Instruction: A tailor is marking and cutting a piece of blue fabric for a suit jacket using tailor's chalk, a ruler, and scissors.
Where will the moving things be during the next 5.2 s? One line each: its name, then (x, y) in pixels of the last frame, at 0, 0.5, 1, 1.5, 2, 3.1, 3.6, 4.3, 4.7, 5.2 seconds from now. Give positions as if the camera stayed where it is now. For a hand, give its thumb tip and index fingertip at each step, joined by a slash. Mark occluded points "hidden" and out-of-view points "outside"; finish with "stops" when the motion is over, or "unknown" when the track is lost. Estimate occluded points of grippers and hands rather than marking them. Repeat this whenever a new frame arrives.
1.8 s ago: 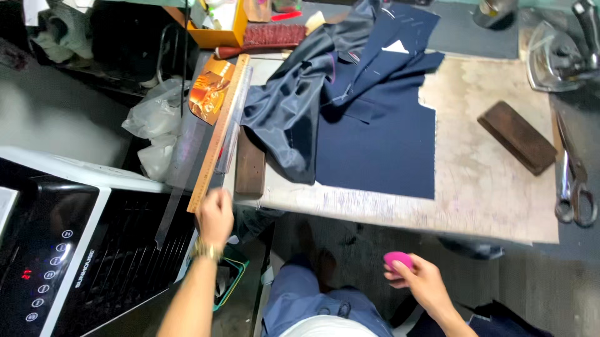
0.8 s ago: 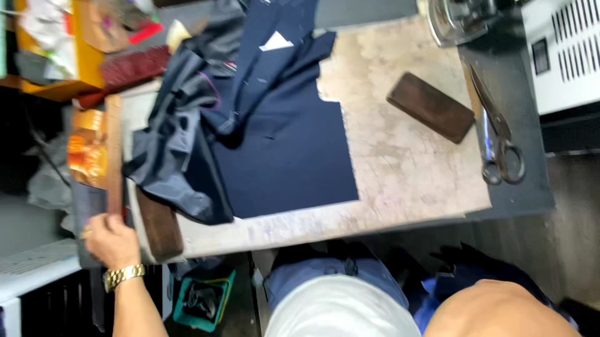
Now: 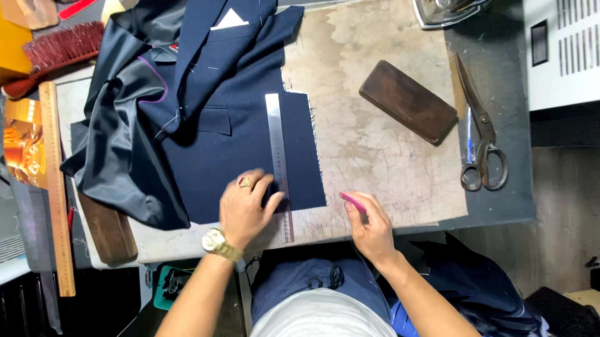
pink tailor's chalk: (352, 202) (330, 228) (326, 228) stops
clear plastic ruler: (279, 168) (299, 157) (305, 150) (306, 150) stops
left hand: (281, 192)/(273, 177) (306, 177)/(301, 137) (313, 167)/(308, 126) stops
right hand: (347, 201)/(343, 194) (327, 229)/(329, 226) (319, 228)/(323, 226) stops

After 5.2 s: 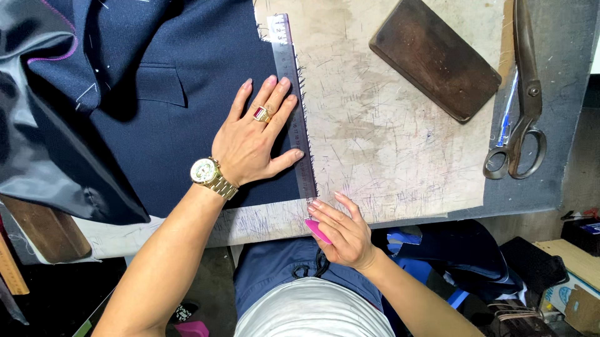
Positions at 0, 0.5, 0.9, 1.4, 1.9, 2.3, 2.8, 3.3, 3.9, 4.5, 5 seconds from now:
pink tailor's chalk: (317, 230) (316, 229) (316, 229) (315, 228) (323, 229) (337, 149) (304, 40) (302, 40) (304, 70) (308, 115) (325, 153)
left hand: (303, 153)/(296, 96) (303, 152)/(297, 97) (303, 152)/(297, 96) (307, 172)/(295, 98) (303, 173)/(293, 88) (302, 174)/(290, 87) stops
right hand: (309, 229)/(313, 227) (308, 229)/(312, 227) (308, 228)/(312, 226) (308, 227)/(311, 225) (319, 230)/(312, 221) (341, 146)/(331, 154) (308, 40)/(306, 42) (305, 42)/(304, 37) (308, 76)/(304, 75) (310, 122)/(308, 126) (330, 159)/(327, 153)

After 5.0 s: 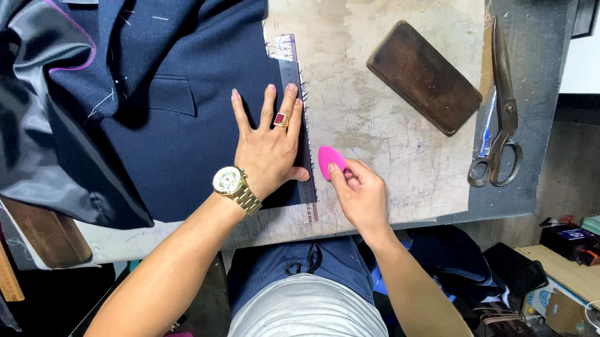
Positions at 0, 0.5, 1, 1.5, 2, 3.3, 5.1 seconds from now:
pink tailor's chalk: (330, 162) (320, 143) (324, 178) (305, 233) (307, 231) (324, 212) outside
clear plastic ruler: (299, 128) (300, 127) (300, 127) (298, 126) (297, 127) (298, 125) (385, 155)
left hand: (305, 182)/(297, 101) (304, 183)/(297, 101) (306, 183)/(297, 102) (304, 180)/(297, 104) (304, 203)/(298, 129) (305, 202)/(297, 128) outside
right hand: (335, 167)/(332, 163) (322, 148)/(321, 144) (328, 183)/(326, 185) (303, 236)/(309, 241) (305, 233)/(310, 238) (325, 220)/(327, 221) unknown

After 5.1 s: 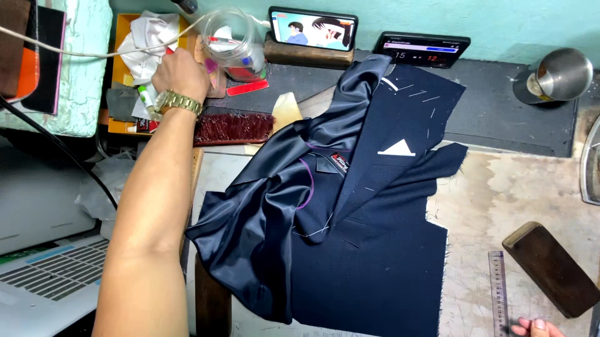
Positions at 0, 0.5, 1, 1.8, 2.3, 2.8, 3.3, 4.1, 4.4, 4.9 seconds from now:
left hand: (197, 65)/(187, 67) (199, 68)/(189, 76) (201, 88)/(192, 91) outside outside/(391, 336) outside outside stops

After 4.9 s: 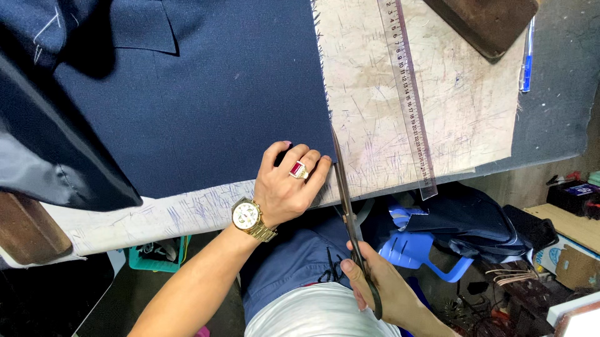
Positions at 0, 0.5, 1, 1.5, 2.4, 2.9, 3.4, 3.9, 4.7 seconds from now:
large tailor's scissors: (349, 218) (348, 218) (349, 216) (346, 199) (345, 198) (341, 176) (340, 175) (341, 167) (338, 150)
right hand: (342, 263)/(340, 249) (340, 262)/(339, 253) (346, 264)/(338, 252) (336, 246)/(336, 233) (338, 250)/(336, 232) (327, 233)/(333, 214) (324, 231)/(330, 214) (330, 225)/(330, 205) (318, 209)/(325, 198)

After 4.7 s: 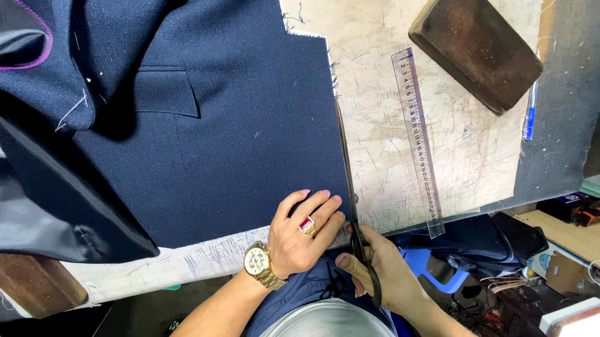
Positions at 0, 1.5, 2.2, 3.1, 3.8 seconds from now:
large tailor's scissors: (352, 199) (351, 176) (347, 152) (491, 162) (556, 116)
navy suit jacket piece with lining: (164, 105) (164, 105) (164, 105) (138, 95) (132, 91)
left hand: (332, 221)/(340, 217) (327, 218)/(337, 216) (329, 222)/(337, 218) (262, 204)/(246, 163) (296, 175)/(281, 138)
right hand: (334, 256)/(338, 239) (341, 238)/(339, 226) (330, 213)/(334, 210) (453, 214)/(452, 202) (524, 167)/(554, 141)

